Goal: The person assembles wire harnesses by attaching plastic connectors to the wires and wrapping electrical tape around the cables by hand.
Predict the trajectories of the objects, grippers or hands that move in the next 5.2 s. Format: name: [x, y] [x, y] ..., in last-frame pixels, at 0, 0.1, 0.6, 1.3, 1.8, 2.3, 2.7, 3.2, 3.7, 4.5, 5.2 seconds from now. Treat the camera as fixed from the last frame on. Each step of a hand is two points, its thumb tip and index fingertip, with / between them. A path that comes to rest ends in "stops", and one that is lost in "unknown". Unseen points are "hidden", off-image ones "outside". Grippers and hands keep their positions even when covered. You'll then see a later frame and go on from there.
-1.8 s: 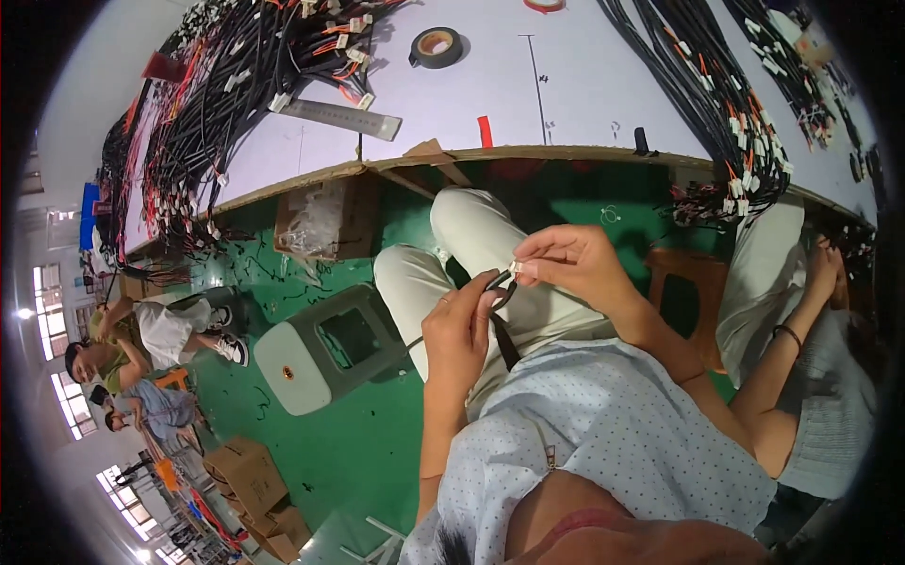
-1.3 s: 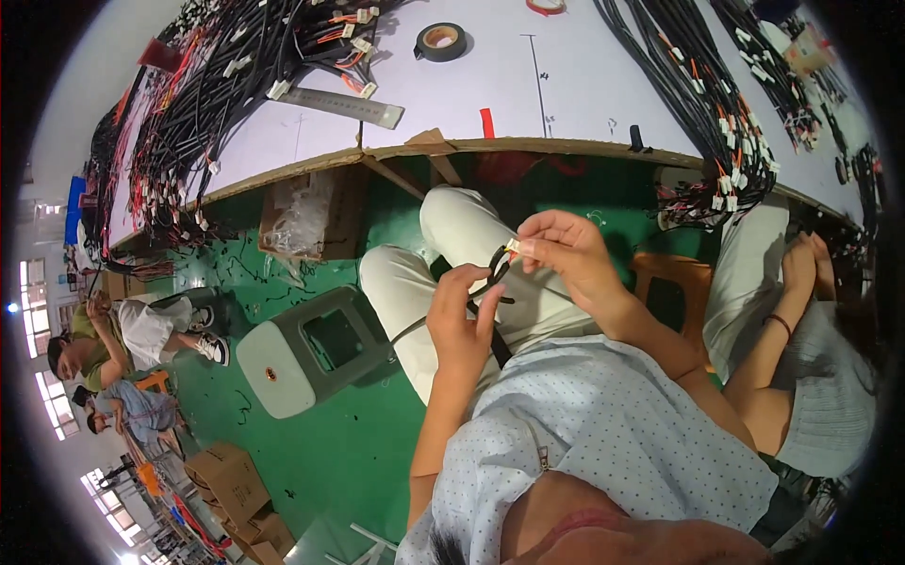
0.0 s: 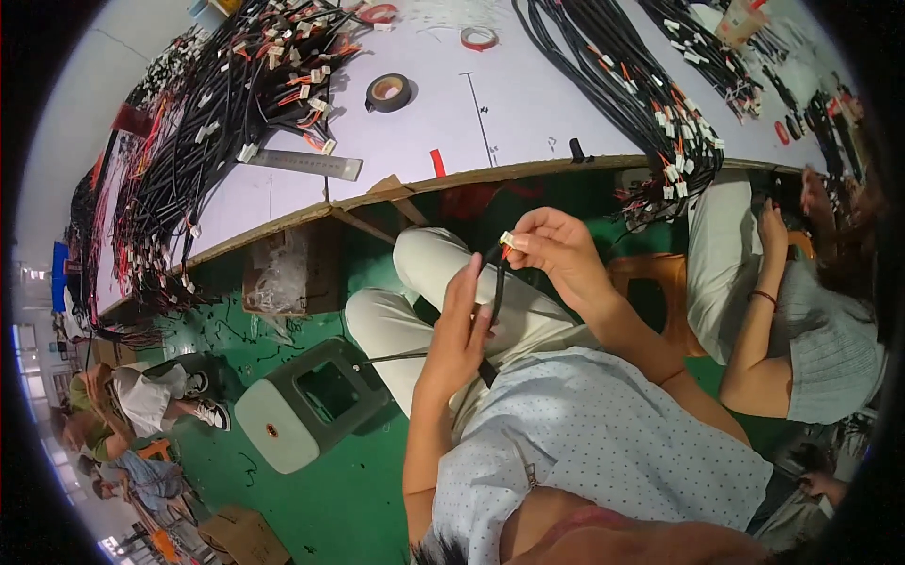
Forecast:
black wire harness with white connector: [498, 277] [493, 274] [477, 287] [484, 309] [480, 340] [486, 329] [489, 331] [488, 317] [489, 308] [473, 313] [467, 313]
left hand: [486, 310]/[475, 267] [503, 300]/[483, 257] [476, 309]/[470, 293] [476, 320]/[478, 299] [464, 347]/[483, 320] [488, 345]/[485, 308] [490, 340]/[496, 313] [484, 331]/[486, 303] [484, 322]/[482, 298] [472, 324]/[470, 301] [464, 329]/[464, 302]
right hand: [523, 235]/[521, 227] [525, 235]/[523, 226] [510, 267]/[499, 248] [510, 303]/[496, 294] [512, 317]/[499, 314] [516, 306]/[502, 304] [517, 307]/[502, 305] [516, 296]/[502, 293] [517, 298]/[502, 287] [496, 305]/[483, 292] [500, 310]/[491, 292]

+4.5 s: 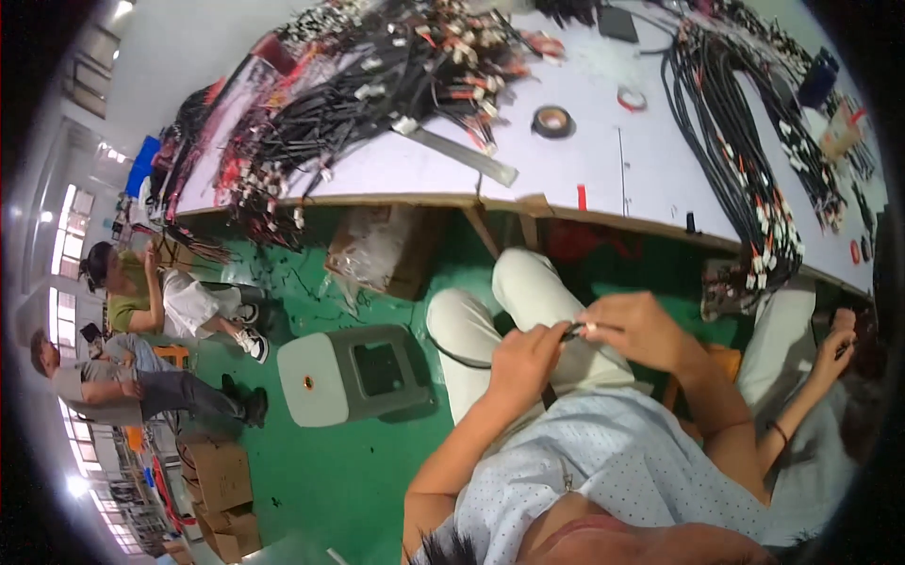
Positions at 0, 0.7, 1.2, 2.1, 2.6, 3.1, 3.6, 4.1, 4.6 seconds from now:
right hand: [589, 334]/[582, 318] [589, 339]/[588, 321] [590, 339]/[583, 318] [585, 350]/[577, 325] [583, 348]/[577, 325] [588, 344]/[581, 318] [583, 342]/[578, 309] [580, 344]/[577, 309] [579, 351]/[575, 317]

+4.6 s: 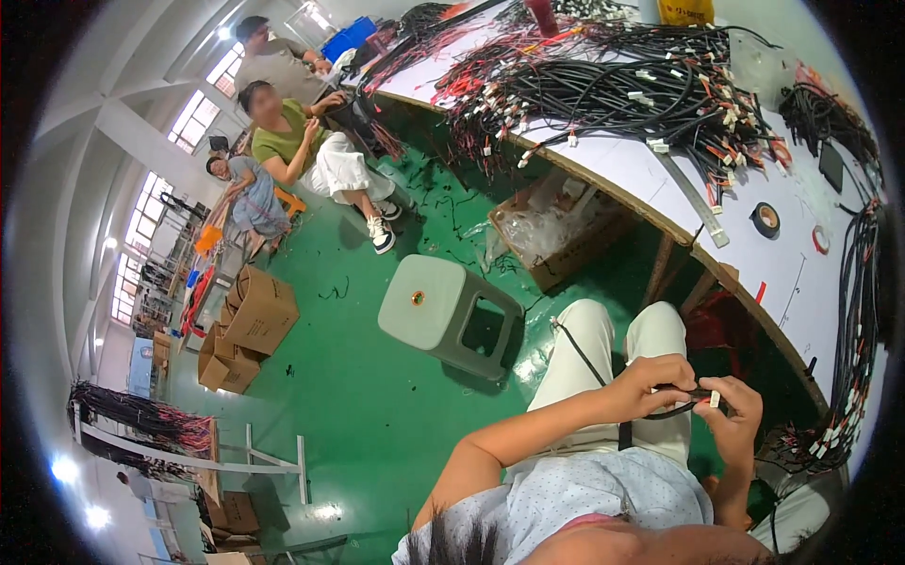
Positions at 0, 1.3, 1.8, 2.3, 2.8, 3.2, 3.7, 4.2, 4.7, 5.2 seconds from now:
left hand: [680, 399]/[683, 391] [682, 398]/[685, 392] [675, 394]/[688, 395] [676, 408]/[698, 376] [678, 395]/[684, 370] [678, 397]/[686, 376] [678, 399]/[686, 375] [674, 396]/[686, 373] [664, 397]/[676, 378] [663, 392]/[670, 377]
right hand: [690, 412]/[703, 383] [693, 406]/[704, 386] [698, 402]/[710, 384] [701, 398]/[716, 381] [701, 397]/[713, 379] [701, 399]/[713, 382] [705, 398]/[713, 382] [705, 398]/[713, 382] [690, 402]/[701, 385] [684, 403]/[693, 375]

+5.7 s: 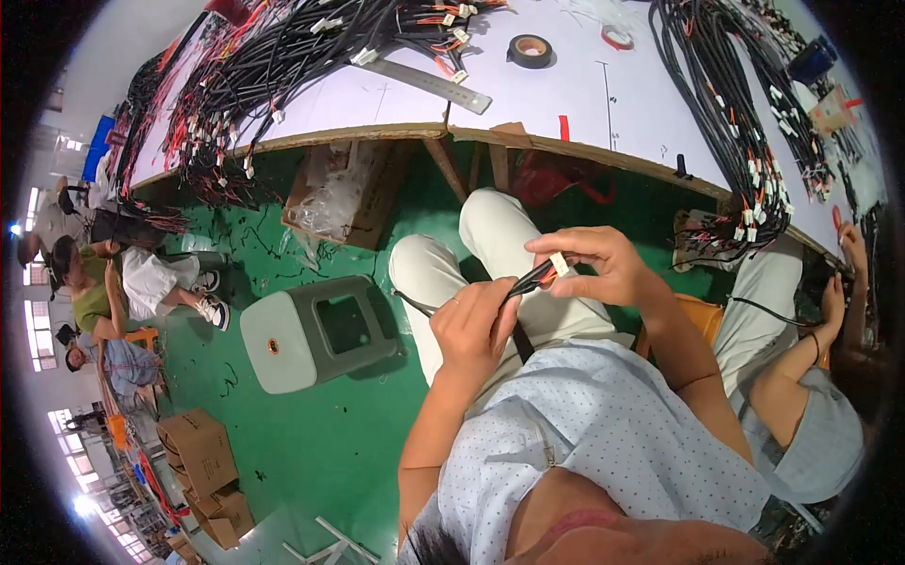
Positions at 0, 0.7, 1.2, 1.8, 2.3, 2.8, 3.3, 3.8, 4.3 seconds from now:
black wire harness with white connector: [523, 284] [528, 288] [515, 287] [525, 290] [529, 279] [533, 280] [504, 276] [492, 268] [500, 259]
red tape roll: [617, 37] [617, 37] [617, 37] [617, 37] [617, 37] [617, 37] [617, 37] [608, 39] [588, 177]
left hand: [512, 293]/[507, 282] [523, 293]/[518, 281] [520, 294]/[508, 278] [524, 298]/[519, 283] [521, 295]/[514, 282] [522, 291]/[519, 273] [499, 285]/[496, 277] [487, 277]/[485, 273] [493, 274]/[491, 266]
right hand: [555, 296]/[533, 250] [544, 292]/[534, 276] [544, 283]/[535, 273] [550, 290]/[537, 278] [566, 250]/[541, 237] [568, 255]/[548, 256] [599, 172]/[584, 150] [624, 51]/[616, 43] [610, 178]/[604, 180]

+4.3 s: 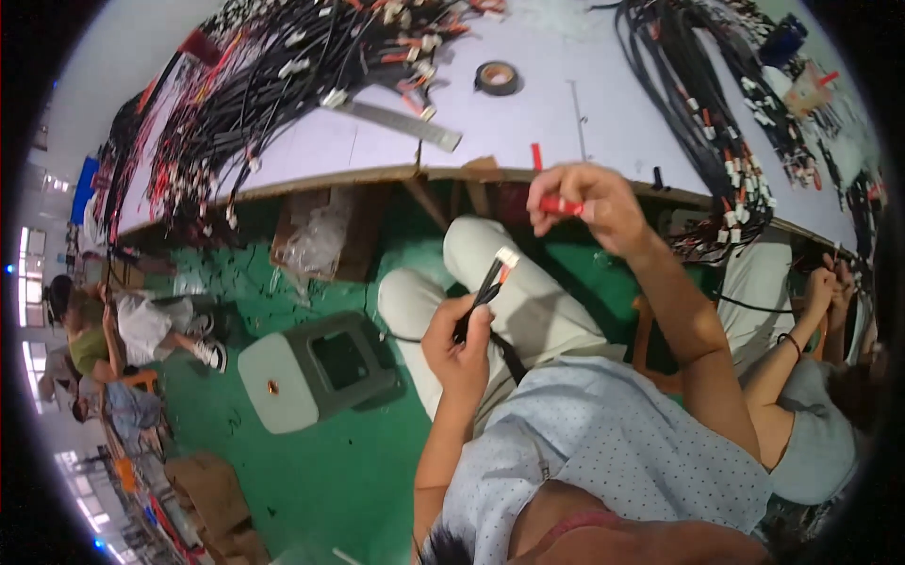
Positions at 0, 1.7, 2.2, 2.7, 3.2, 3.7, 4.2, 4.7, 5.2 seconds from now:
black wire harness with white connector: [484, 292] [510, 330] [514, 327] [510, 339] [488, 326] [481, 328] [448, 351] [484, 340] [478, 351]
red tape roll: [563, 206] [503, 310] [503, 315] [497, 310] [508, 335] [507, 339] [503, 322] [500, 306] [495, 314]
left hand: [479, 309]/[476, 301] [508, 339]/[504, 332] [509, 341]/[506, 333] [514, 341]/[508, 334] [494, 337]/[483, 333] [487, 328]/[476, 324] [496, 344]/[497, 337] [488, 341]/[484, 339] [494, 346]/[489, 344]
right hand: [585, 204]/[579, 205] [528, 339]/[505, 289] [528, 350]/[500, 308] [532, 346]/[513, 333] [516, 356]/[490, 322] [511, 352]/[504, 333] [535, 305]/[521, 323] [544, 336]/[509, 271] [546, 329]/[520, 329]

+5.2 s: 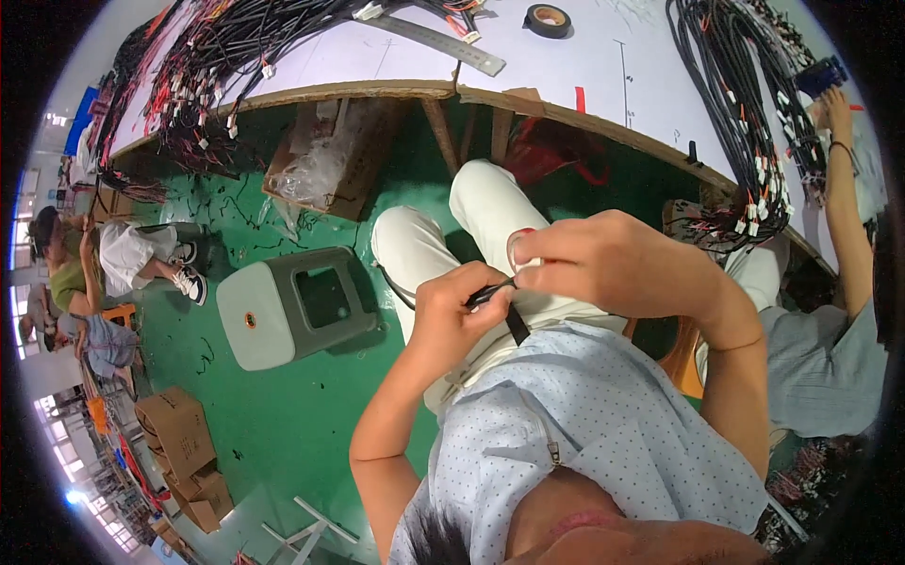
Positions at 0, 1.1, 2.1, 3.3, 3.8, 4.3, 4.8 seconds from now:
black wire harness with white connector: [489, 292] [506, 274] [481, 221] [509, 244] [519, 257] [503, 222] [544, 229]
red tape roll: [522, 249] [516, 285] hidden hidden hidden [668, 84] [632, 65]
left hand: [505, 291]/[499, 287] [506, 292]/[498, 282] [480, 219]/[473, 231] [514, 245]/[511, 241] [518, 263]/[511, 259] [500, 228]/[501, 224] [545, 236]/[545, 223]
right hand: [569, 276]/[543, 271] [522, 276]/[493, 257] [500, 234]/[507, 236] [520, 240]/[518, 248] [526, 266]/[526, 265] [661, 94]/[669, 93] [641, 63]/[651, 61]

